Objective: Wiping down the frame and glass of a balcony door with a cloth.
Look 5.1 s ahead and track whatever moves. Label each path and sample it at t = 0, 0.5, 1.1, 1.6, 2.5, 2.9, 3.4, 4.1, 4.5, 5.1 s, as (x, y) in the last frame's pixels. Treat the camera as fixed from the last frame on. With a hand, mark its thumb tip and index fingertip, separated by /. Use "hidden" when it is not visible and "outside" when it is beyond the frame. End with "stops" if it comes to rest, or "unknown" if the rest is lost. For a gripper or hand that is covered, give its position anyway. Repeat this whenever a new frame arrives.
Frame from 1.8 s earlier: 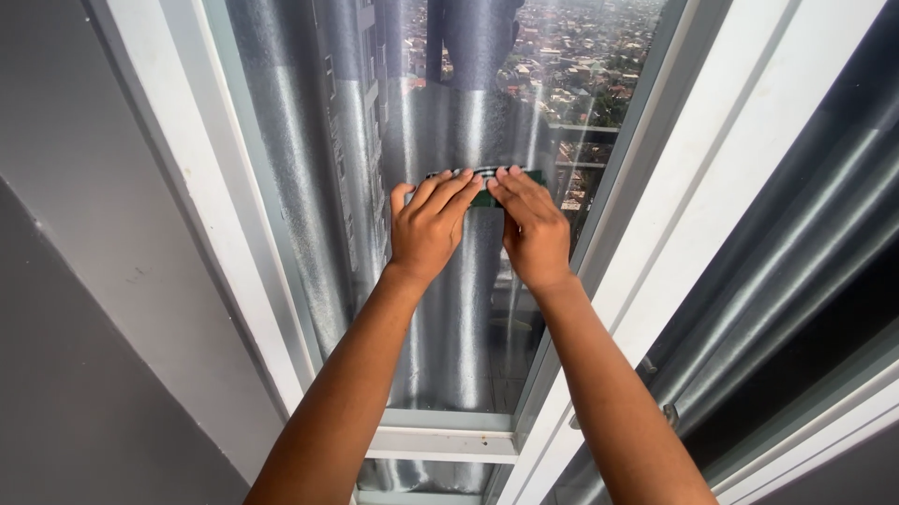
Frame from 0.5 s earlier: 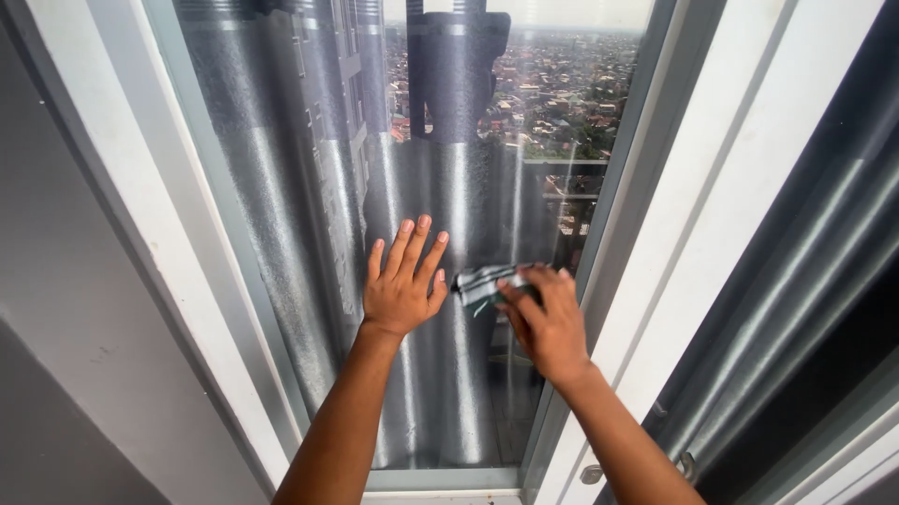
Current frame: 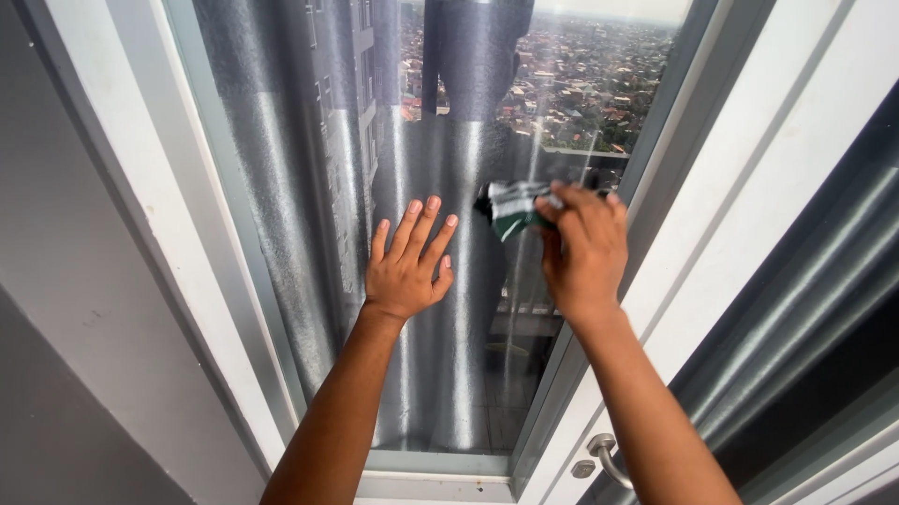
green and white striped cloth: (527, 208) (505, 243) (486, 274) (497, 245) (478, 293) (524, 231) (504, 261) (540, 237) (514, 280) (519, 250)
right hand: (541, 221)/(543, 206) (522, 253)/(516, 244) (516, 283)/(499, 270) (516, 256)/(511, 244) (507, 300)/(483, 287) (534, 247)/(535, 232) (542, 271)/(520, 256) (566, 250)/(556, 236) (535, 290)/(527, 279) (538, 272)/(533, 251)

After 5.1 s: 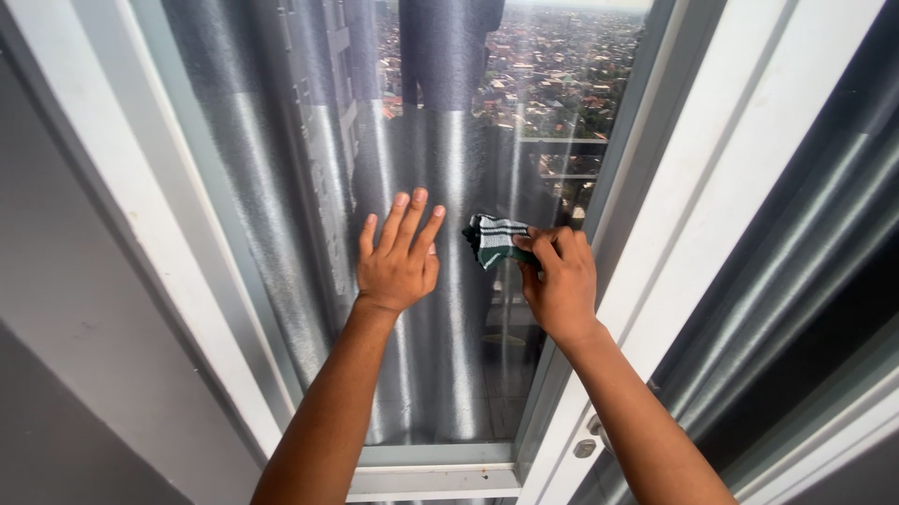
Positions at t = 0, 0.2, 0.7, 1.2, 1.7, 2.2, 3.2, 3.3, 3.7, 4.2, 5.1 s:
green and white striped cloth: (506, 241) (490, 264) (428, 229) (367, 256) (353, 232) (338, 268) (339, 234) (338, 228) (337, 231) (336, 234) (333, 241)
left hand: (429, 242)/(439, 206) (429, 244)/(438, 206) (420, 248)/(412, 210) (353, 266)/(358, 243) (328, 242)/(334, 218) (321, 280)/(326, 257) (315, 240)/(323, 220) (313, 240)/(322, 220) (314, 239)/(320, 219) (313, 243)/(318, 224) (327, 259)/(315, 229)
right hand: (526, 262)/(520, 241) (509, 279)/(499, 261) (438, 243)/(437, 226) (391, 275)/(377, 263) (371, 251)/(359, 234) (360, 277)/(343, 267) (370, 244)/(344, 228) (369, 243)/(343, 228) (367, 245)/(344, 228) (365, 250)/(342, 233) (362, 251)/(341, 236)

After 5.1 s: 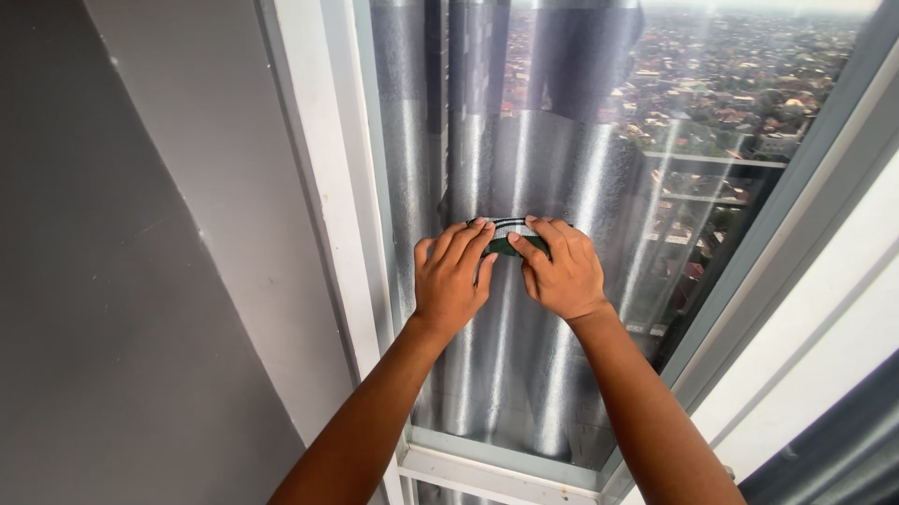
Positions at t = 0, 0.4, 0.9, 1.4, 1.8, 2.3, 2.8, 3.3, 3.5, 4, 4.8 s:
green and white striped cloth: (503, 236) (498, 239) (497, 242) (498, 252) (470, 184) (435, 249) (438, 238) (440, 253) (444, 292) (490, 214) (476, 296)
left hand: (492, 252)/(489, 222) (484, 252)/(485, 224) (480, 255)/(485, 230) (477, 261)/(485, 236) (447, 198)/(456, 166) (419, 259)/(421, 236) (412, 252)/(424, 227) (423, 265)/(431, 242) (427, 300)/(434, 281) (463, 225)/(477, 199) (456, 304)/(465, 288)
right hand: (526, 251)/(513, 233) (521, 257)/(507, 237) (521, 264)/(508, 242) (526, 270)/(509, 250) (500, 205)/(481, 181) (463, 265)/(442, 251) (467, 254)/(441, 238) (474, 273)/(448, 259) (478, 310)/(449, 295) (521, 232)/(499, 214) (510, 314)/(483, 298)

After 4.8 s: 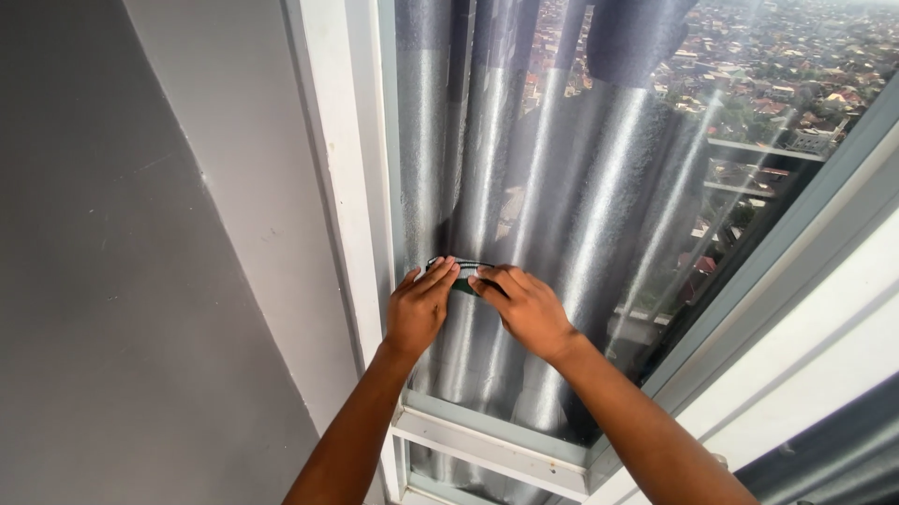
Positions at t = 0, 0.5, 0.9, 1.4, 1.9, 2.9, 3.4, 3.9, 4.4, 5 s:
green and white striped cloth: (465, 275) (464, 203) (437, 276) (446, 292) (517, 293) (614, 299) (676, 268) (696, 268) (693, 281) (681, 306)
left hand: (443, 281)/(455, 265) (440, 214)/(455, 193) (416, 284)/(427, 268) (424, 299)/(434, 282) (489, 293)/(502, 277) (572, 297)/(602, 282) (623, 275)/(665, 250) (643, 270)/(687, 252) (640, 289)/(685, 271) (632, 307)/(670, 293)
right hand: (497, 298)/(471, 279) (504, 231)/(472, 205) (476, 305)/(443, 284) (479, 315)/(448, 296) (555, 323)/(528, 298) (643, 324)/(631, 301) (713, 294)/(691, 264) (724, 297)/(706, 271) (719, 309)/(702, 283) (706, 329)/(691, 307)

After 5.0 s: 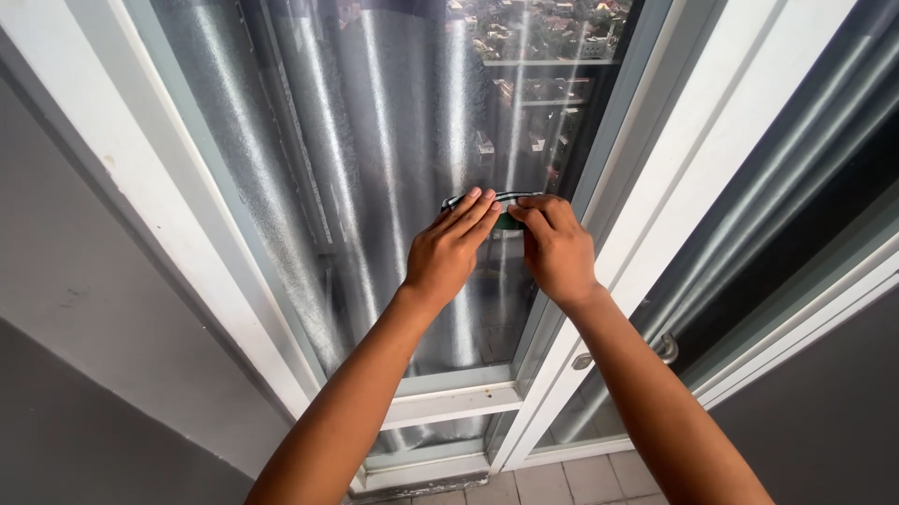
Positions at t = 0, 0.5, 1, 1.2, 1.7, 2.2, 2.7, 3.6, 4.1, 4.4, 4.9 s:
green and white striped cloth: (507, 210) (549, 140) (543, 193) (535, 227) (502, 297) (447, 295) (323, 292) (331, 377) (370, 408) stops
left hand: (473, 225)/(496, 203) (514, 160)/(539, 133) (512, 216)/(535, 198) (503, 247)/(525, 231) (476, 314)/(493, 298) (422, 308)/(437, 294) (300, 308)/(314, 291) (317, 391)/(323, 377) (362, 427)/(364, 410) (366, 430)/(365, 411) (370, 430)/(365, 409)
right hand: (530, 223)/(513, 209) (575, 158)/(560, 136) (566, 211)/(550, 200) (553, 245)/(539, 232) (514, 313)/(505, 299) (460, 309)/(450, 296) (347, 306)/(328, 297) (345, 385)/(333, 380) (389, 415)/(378, 407) (396, 416)/(382, 410) (393, 424)/(383, 405)

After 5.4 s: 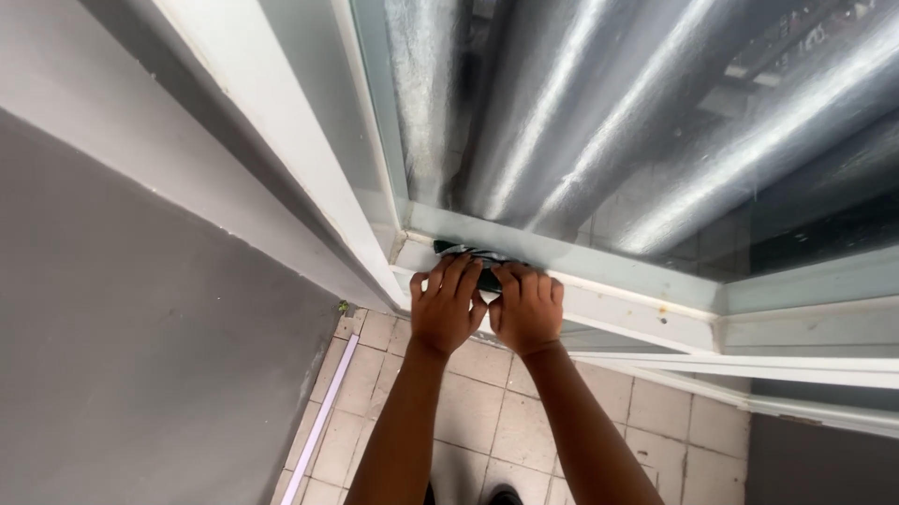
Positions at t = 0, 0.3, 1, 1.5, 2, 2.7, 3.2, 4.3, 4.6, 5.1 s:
green and white striped cloth: (486, 269) (473, 273) (452, 269) (456, 274) (450, 293) (490, 270) (438, 260) (505, 277) (483, 290) (543, 295)
left hand: (476, 293)/(476, 264) (464, 291)/(462, 261) (445, 280)/(446, 256) (443, 284)/(446, 262) (440, 292)/(441, 267) (445, 278)/(428, 256) (446, 278)/(422, 266) (451, 291)/(428, 262) (453, 285)/(440, 259) (449, 279)/(447, 256)
right hand: (499, 298)/(499, 267) (485, 294)/(485, 267) (462, 291)/(462, 264) (464, 297)/(464, 273) (469, 307)/(465, 298) (507, 287)/(485, 289) (474, 278)/(444, 273) (532, 298)/(505, 291) (512, 310)/(484, 296) (559, 316)/(539, 308)

